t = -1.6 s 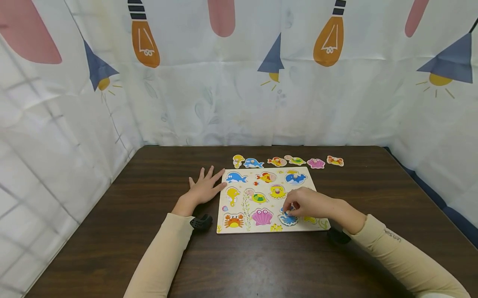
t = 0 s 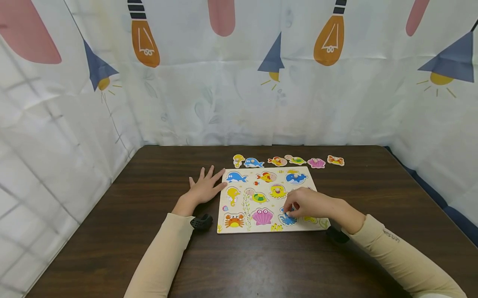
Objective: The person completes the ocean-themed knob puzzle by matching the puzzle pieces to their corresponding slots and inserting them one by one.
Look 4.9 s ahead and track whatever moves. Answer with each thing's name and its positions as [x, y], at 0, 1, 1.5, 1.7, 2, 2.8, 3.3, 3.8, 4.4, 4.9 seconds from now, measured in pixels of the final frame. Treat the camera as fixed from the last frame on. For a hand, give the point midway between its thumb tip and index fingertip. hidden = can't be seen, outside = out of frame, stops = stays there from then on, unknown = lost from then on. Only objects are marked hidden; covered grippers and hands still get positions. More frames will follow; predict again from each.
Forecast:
orange crab puzzle piece: [335, 161] [335, 161] [335, 161] [335, 161] [335, 161] [335, 160] [335, 160] [333, 158] [318, 160] [305, 165]
right hand: [279, 218] [291, 196] [321, 154] [327, 151] [331, 152] [332, 159] [332, 161] [330, 158] [315, 161] [300, 166]

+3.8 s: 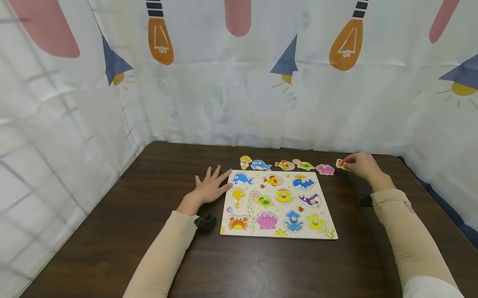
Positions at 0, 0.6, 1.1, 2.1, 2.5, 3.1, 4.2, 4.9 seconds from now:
orange crab puzzle piece: [343, 165] [327, 166] [314, 170] [279, 186] [266, 194] [247, 213] [238, 223] [237, 222]
right hand: [340, 165] [324, 166] [308, 171] [273, 189] [260, 198] [239, 216] [229, 226] [230, 224]

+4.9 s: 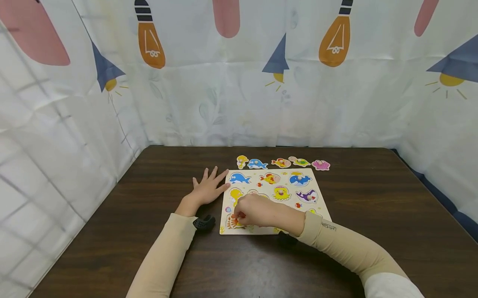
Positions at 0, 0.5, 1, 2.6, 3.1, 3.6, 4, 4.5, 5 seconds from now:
right hand: [229, 224] [226, 225] [225, 226] [280, 173] [305, 157] [314, 157] [315, 161] stops

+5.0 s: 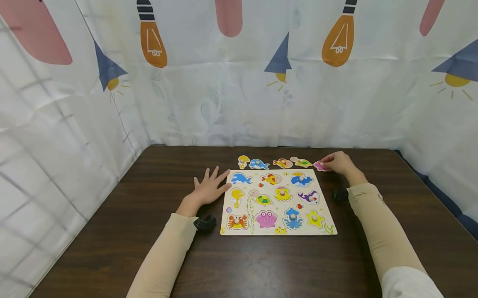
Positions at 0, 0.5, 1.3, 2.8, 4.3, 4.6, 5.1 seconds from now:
pink shell puzzle piece: [322, 166] [325, 165] [321, 168] [284, 192] [266, 218] stops
right hand: [317, 165] [320, 164] [316, 167] [277, 193] [258, 218] stops

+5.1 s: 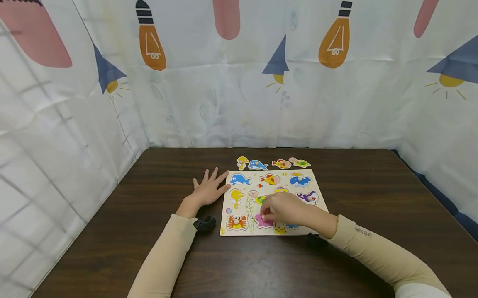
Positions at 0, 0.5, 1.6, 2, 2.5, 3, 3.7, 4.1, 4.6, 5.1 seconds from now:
right hand: [255, 221] [255, 222] [270, 188] [288, 157] [294, 154] [295, 160] stops

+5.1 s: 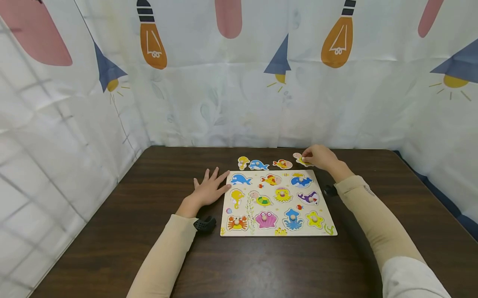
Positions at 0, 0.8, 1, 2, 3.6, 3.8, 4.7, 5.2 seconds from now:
green turtle puzzle piece: [303, 160] [296, 163] [292, 168] [273, 189] [262, 198] stops
right hand: [297, 159] [290, 164] [285, 168] [264, 191] [252, 202] [252, 202] [259, 186] [274, 166]

